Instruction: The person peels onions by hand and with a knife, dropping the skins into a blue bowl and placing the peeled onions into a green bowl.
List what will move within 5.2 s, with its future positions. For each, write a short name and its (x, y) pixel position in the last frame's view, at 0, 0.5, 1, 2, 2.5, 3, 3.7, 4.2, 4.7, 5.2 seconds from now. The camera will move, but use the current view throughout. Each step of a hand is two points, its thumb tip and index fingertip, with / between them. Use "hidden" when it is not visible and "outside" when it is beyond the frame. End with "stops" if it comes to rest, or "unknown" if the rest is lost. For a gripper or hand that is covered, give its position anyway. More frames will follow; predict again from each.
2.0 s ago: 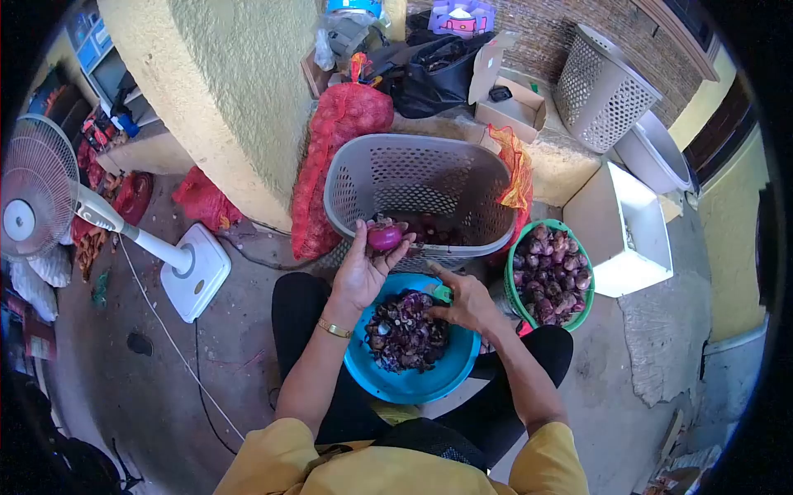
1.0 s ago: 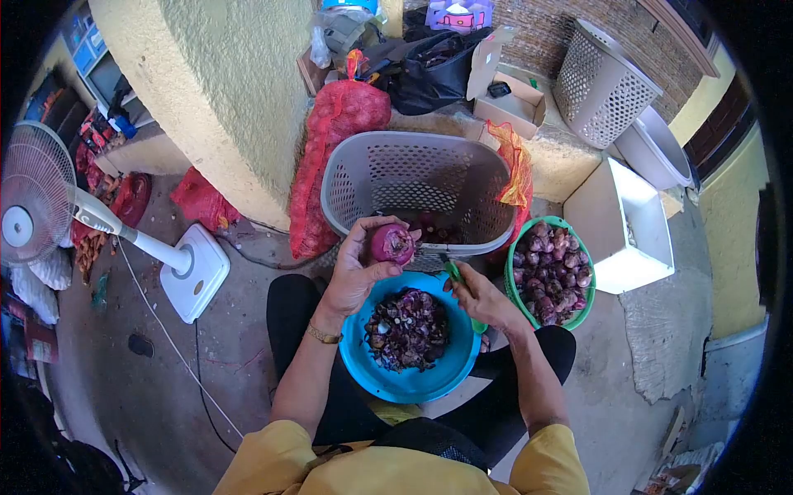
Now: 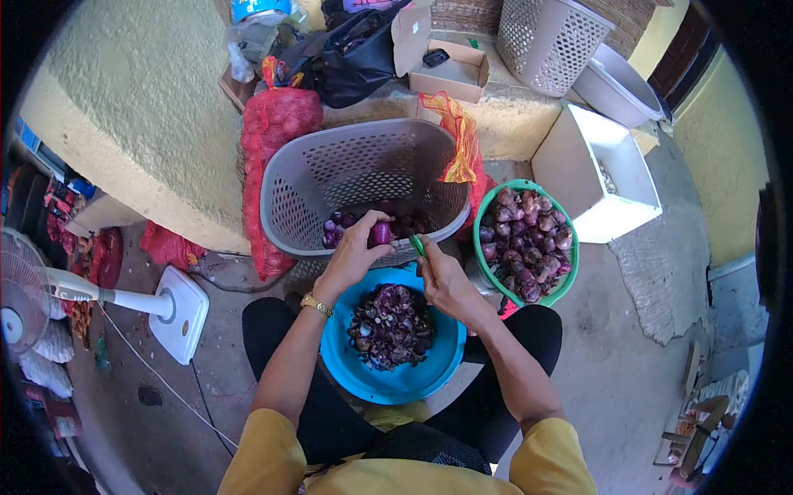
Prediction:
green-handled knife: (418, 245) (422, 247) (412, 251) (401, 252) (399, 250) (396, 250) (395, 248) (399, 251) (395, 251) (395, 258)
right hand: (421, 263)/(419, 240) (426, 259)/(431, 224) (412, 278)/(420, 246) (404, 279)/(414, 245) (409, 288)/(410, 244) (406, 290)/(409, 245) (407, 288)/(408, 244) (410, 292)/(414, 247) (402, 285)/(408, 248) (403, 297)/(411, 253)

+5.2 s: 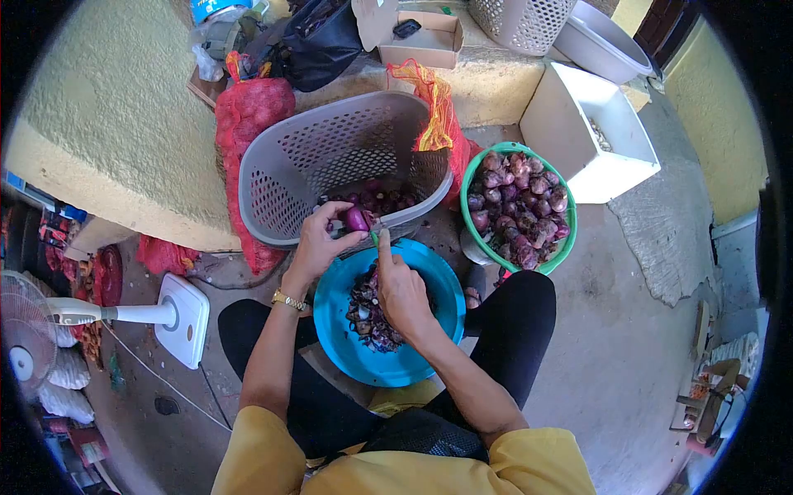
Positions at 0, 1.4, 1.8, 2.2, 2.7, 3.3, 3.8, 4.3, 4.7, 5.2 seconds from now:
red onion: (354, 219) (331, 218) (322, 221) (318, 222) (307, 227) (310, 223) (303, 216) (305, 216) (306, 214) (350, 220)
green-handled knife: (375, 236) (385, 285) (394, 250) (389, 241) (370, 260) (369, 278) (370, 283) (371, 280) (386, 249) (394, 236)
left hand: (361, 235)/(350, 207) (335, 243)/(330, 201) (327, 245)/(318, 200) (314, 247)/(315, 199) (276, 230)/(314, 198) (280, 224)/(314, 195) (280, 229)/(297, 186) (282, 228)/(297, 184) (297, 235)/(299, 181) (361, 236)/(354, 206)
right hand: (389, 277)/(391, 230) (393, 298)/(393, 274) (405, 272)/(408, 264) (401, 265)/(397, 246) (387, 274)/(374, 256) (391, 286)/(375, 268) (389, 293)/(382, 273) (389, 293)/(380, 274) (396, 272)/(389, 253) (401, 264)/(406, 263)

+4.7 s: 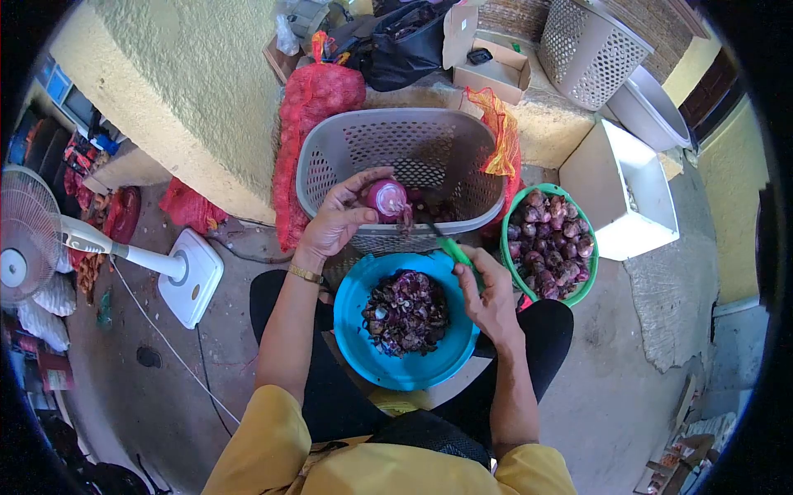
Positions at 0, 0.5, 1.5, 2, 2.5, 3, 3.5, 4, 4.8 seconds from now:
red onion: (387, 199) (411, 218) stops
green-handled knife: (451, 249) (452, 241) (434, 240) stops
left hand: (376, 216)/(386, 168) (417, 235)/(417, 206) (415, 230)/(416, 206) (414, 227)/(412, 205) stops
right hand: (456, 271)/(452, 253) (453, 267)/(457, 268) (434, 260)/(441, 265) (433, 259)/(438, 257) (432, 258)/(438, 259) (432, 259)/(438, 261) stops

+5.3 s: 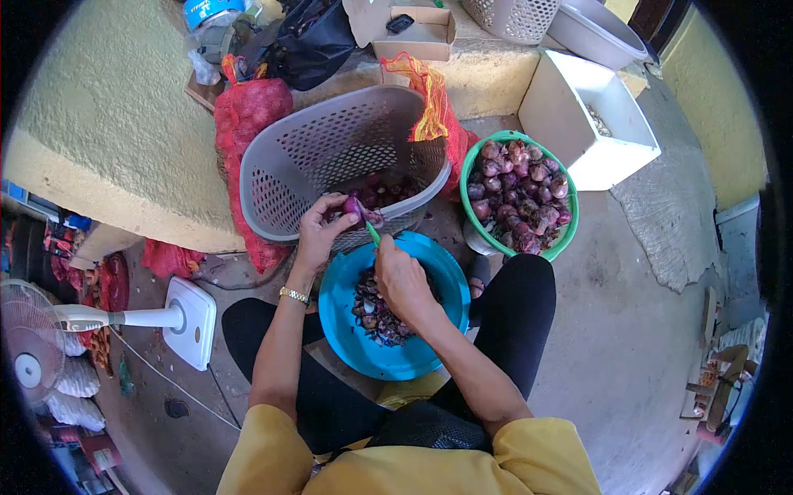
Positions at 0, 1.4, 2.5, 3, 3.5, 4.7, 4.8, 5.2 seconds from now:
red onion: (351, 209) (353, 210) (349, 216) (344, 218) (344, 220) (318, 222) (306, 224) (287, 226)
green-handled knife: (372, 230) (373, 236) (370, 237) (373, 246) (387, 265) (415, 268) (406, 273) (383, 272)
left hand: (356, 217)/(348, 200) (356, 220)/(350, 200) (358, 230)/(350, 210) (346, 234)/(339, 207) (346, 238)/(338, 207) (323, 250)/(311, 200) (307, 253)/(296, 199) (282, 256)/(276, 194)
right hand: (378, 253)/(386, 252) (386, 267)/(388, 262) (380, 270)/(381, 262) (377, 267)/(387, 269) (394, 280)/(403, 288) (426, 275)/(440, 268) (415, 282)/(429, 273) (393, 283)/(404, 269)

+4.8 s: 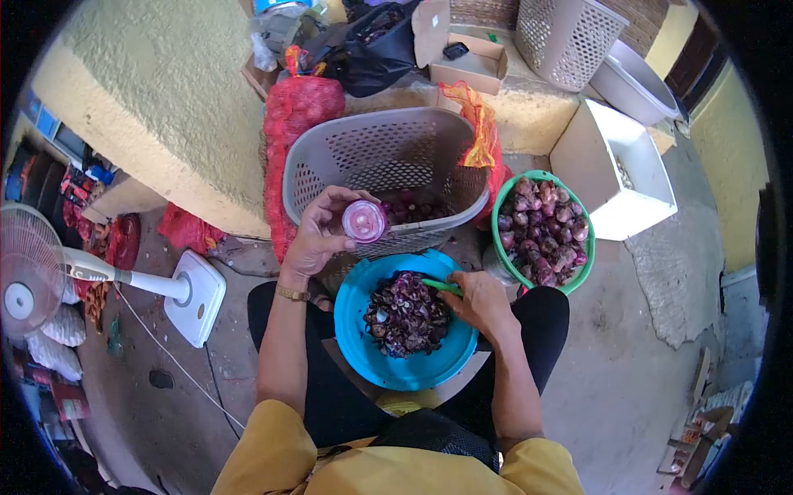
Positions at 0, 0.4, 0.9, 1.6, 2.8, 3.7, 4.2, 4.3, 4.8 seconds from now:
red onion: (363, 220) (344, 218) (339, 212) (321, 187) (345, 195) (387, 217) stops
green-handled knife: (436, 285) (416, 280) (412, 281) (413, 281) (424, 273) (430, 236) (421, 234) (419, 234) (434, 221)
left hand: (359, 247)/(357, 196) (334, 245)/(338, 187) (329, 241)/(332, 182) (288, 189)/(325, 169) (318, 186)/(346, 173) (396, 232)/(394, 208) (393, 229)/(391, 209) (395, 230)/(391, 211) (390, 221)/(386, 200)
right hand: (443, 294)/(457, 288) (424, 291)/(436, 281) (421, 292)/(430, 278) (422, 292)/(430, 280) (430, 282)/(437, 274) (439, 256)/(447, 261) (430, 254)/(430, 250) (427, 254)/(428, 251) (430, 236)/(428, 233)

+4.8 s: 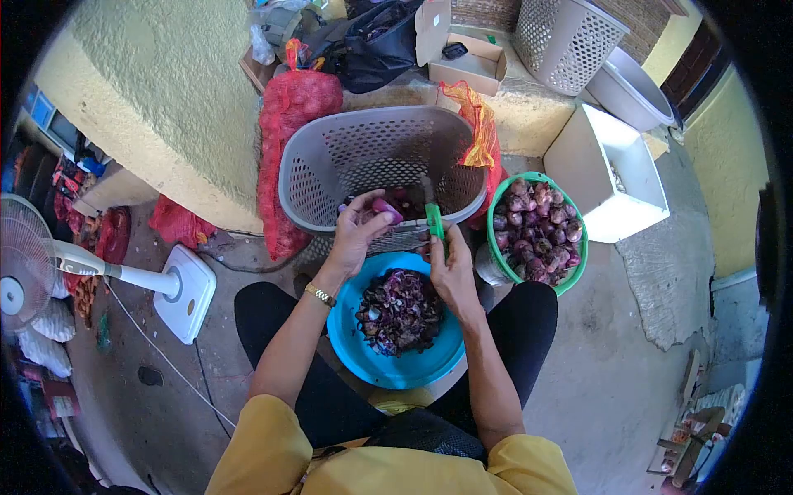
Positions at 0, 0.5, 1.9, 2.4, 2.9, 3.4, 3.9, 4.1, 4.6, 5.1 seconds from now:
red onion: (385, 213) (392, 223) (376, 212) (374, 210) (390, 226) (398, 233) stops
green-handled knife: (434, 219) (428, 224) (434, 231) (431, 235) (428, 238) (424, 239) (422, 242) (421, 245) (425, 241) (427, 242)
left hand: (389, 218)/(386, 197) (375, 210)/(396, 202) (352, 199)/(376, 192) (350, 197)/(374, 191) (371, 209)/(392, 201) (387, 222)/(406, 210) (389, 225)/(407, 210) (385, 222)/(403, 208) (390, 225)/(406, 212) (390, 226)/(406, 212)
right hand: (430, 233)/(427, 231) (424, 238)/(422, 237) (439, 235)/(427, 237) (429, 247)/(427, 216) (420, 244)/(426, 241) (408, 246)/(428, 246) (407, 247)/(432, 257) (406, 251)/(432, 258) (410, 246)/(436, 252) (413, 246)/(436, 250)

